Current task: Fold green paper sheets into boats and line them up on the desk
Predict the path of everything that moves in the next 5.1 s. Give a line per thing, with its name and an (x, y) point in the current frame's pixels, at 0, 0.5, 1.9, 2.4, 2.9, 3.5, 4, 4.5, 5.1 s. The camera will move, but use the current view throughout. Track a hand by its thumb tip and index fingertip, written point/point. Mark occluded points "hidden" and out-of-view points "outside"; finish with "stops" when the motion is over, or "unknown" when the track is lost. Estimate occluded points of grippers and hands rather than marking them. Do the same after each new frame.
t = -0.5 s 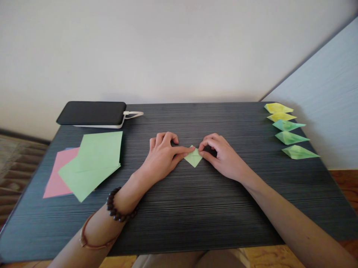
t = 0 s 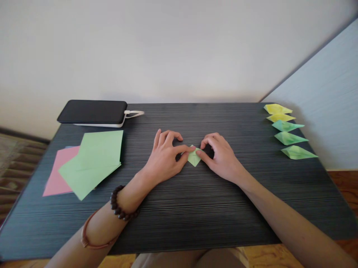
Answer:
left hand: (189, 153)/(194, 149) (191, 152)/(193, 149) (191, 163)/(195, 149) (189, 150)/(193, 147) (189, 155)/(191, 149) (187, 154)/(186, 156) (188, 156)/(190, 157) (182, 159)/(190, 157) (177, 158)/(189, 157)
right hand: (199, 151)/(201, 148) (205, 151)/(202, 148) (202, 152)/(200, 151) (200, 154)/(197, 154) (200, 155)/(198, 153) (195, 159)/(199, 156) (197, 159)/(197, 158) (205, 162)/(196, 159) (208, 165)/(197, 161)

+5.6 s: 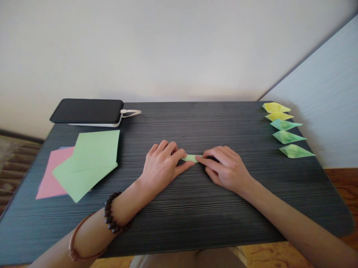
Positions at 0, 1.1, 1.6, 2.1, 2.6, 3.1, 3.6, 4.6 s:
light green folded paper: (191, 159) (192, 158) (192, 157) (192, 160) (194, 161) (192, 160) (196, 166) (195, 156)
left hand: (192, 162)/(182, 159) (193, 161)/(188, 155) (194, 159)/(193, 158) (196, 164)/(194, 162) (192, 156)/(193, 163) (199, 166)/(198, 160) (197, 159)/(199, 167) (196, 163)/(195, 164)
right hand: (208, 164)/(197, 160) (201, 159)/(197, 151) (200, 160)/(200, 156) (202, 161)/(202, 167) (202, 160)/(203, 168) (202, 160)/(204, 168) (202, 163)/(201, 170) (203, 163)/(210, 173)

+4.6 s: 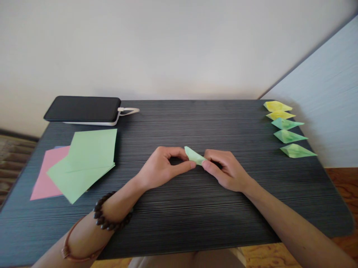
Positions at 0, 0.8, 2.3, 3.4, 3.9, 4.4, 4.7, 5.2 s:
light green folded paper: (195, 156) (192, 165) (195, 167) (193, 172) (194, 172) (197, 176) (201, 178) (198, 163)
left hand: (196, 163)/(194, 164) (196, 164)/(194, 171) (199, 178)/(191, 185) (202, 178)/(194, 190) (201, 178)/(195, 187) (200, 171)/(198, 180) (197, 177)/(204, 179) (194, 170)/(196, 163)
right hand: (202, 163)/(209, 173) (202, 172)/(211, 182) (200, 172)/(209, 179) (204, 176)/(216, 184) (206, 175)/(221, 183) (204, 174)/(221, 182) (207, 176)/(224, 181) (209, 168)/(222, 179)

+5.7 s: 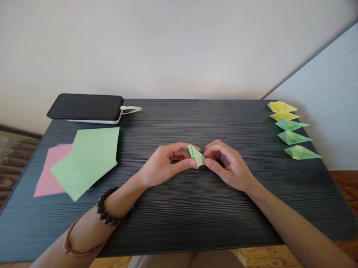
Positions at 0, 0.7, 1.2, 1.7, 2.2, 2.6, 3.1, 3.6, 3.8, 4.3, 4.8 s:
light green folded paper: (197, 156) (199, 160) (194, 157) (195, 150) (194, 145) (191, 144) (190, 144) (190, 148) (190, 147) (189, 152) (190, 153)
left hand: (198, 165)/(201, 152) (201, 170)/(200, 157) (190, 153)/(191, 155) (192, 154)/(187, 144) (190, 152)/(186, 148) (189, 153)/(189, 141) (188, 154)/(188, 139) (191, 160)/(185, 137) (189, 156)/(184, 137) (188, 161)/(189, 151) (187, 156)/(185, 151)
right hand: (204, 163)/(205, 159) (200, 171)/(205, 162) (196, 164)/(201, 160) (202, 156)/(204, 151) (202, 151)/(200, 138) (198, 155)/(196, 141) (197, 152)/(196, 142) (199, 149)/(197, 139) (197, 149)/(195, 140) (198, 152)/(195, 142) (198, 153)/(195, 143)

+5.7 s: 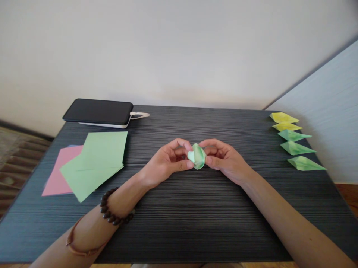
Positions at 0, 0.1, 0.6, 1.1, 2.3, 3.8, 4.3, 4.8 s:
light green folded paper: (197, 157) (197, 157) (196, 166) (201, 155) (195, 154) (198, 166) (192, 162) (194, 167)
left hand: (195, 165)/(190, 152) (195, 166)/(191, 153) (196, 168)/(195, 155) (197, 165)/(196, 145) (192, 154)/(194, 153) (197, 160)/(197, 161) (200, 170)/(191, 170) (194, 161)/(195, 163)
right hand: (204, 160)/(199, 146) (205, 161)/(199, 146) (203, 173)/(200, 167) (207, 152)/(203, 154) (198, 155)/(196, 156) (200, 159)/(201, 163) (197, 159)/(198, 163) (197, 162)/(197, 162)

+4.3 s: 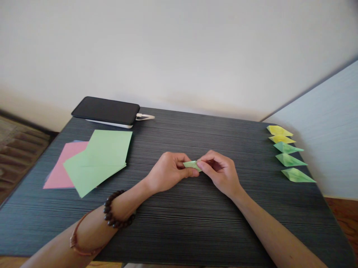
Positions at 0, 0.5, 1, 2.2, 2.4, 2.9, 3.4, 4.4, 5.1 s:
light green folded paper: (193, 165) (195, 170) (194, 156) (194, 153) (193, 153) (194, 157) (193, 161) (193, 164) (196, 165)
left hand: (200, 173)/(191, 173) (194, 165)/(195, 167) (188, 151)/(189, 150) (191, 157)/(186, 151) (189, 155)/(184, 153) (191, 155)/(189, 150) (187, 159)/(188, 159) (192, 167)/(189, 167) (187, 166)/(192, 167)
right hand: (198, 163)/(198, 167) (198, 167)/(197, 166) (206, 156)/(204, 156) (209, 156)/(208, 155) (207, 158)/(207, 156) (199, 159)/(201, 156) (197, 162)/(196, 159) (196, 167)/(198, 170) (204, 167)/(203, 169)

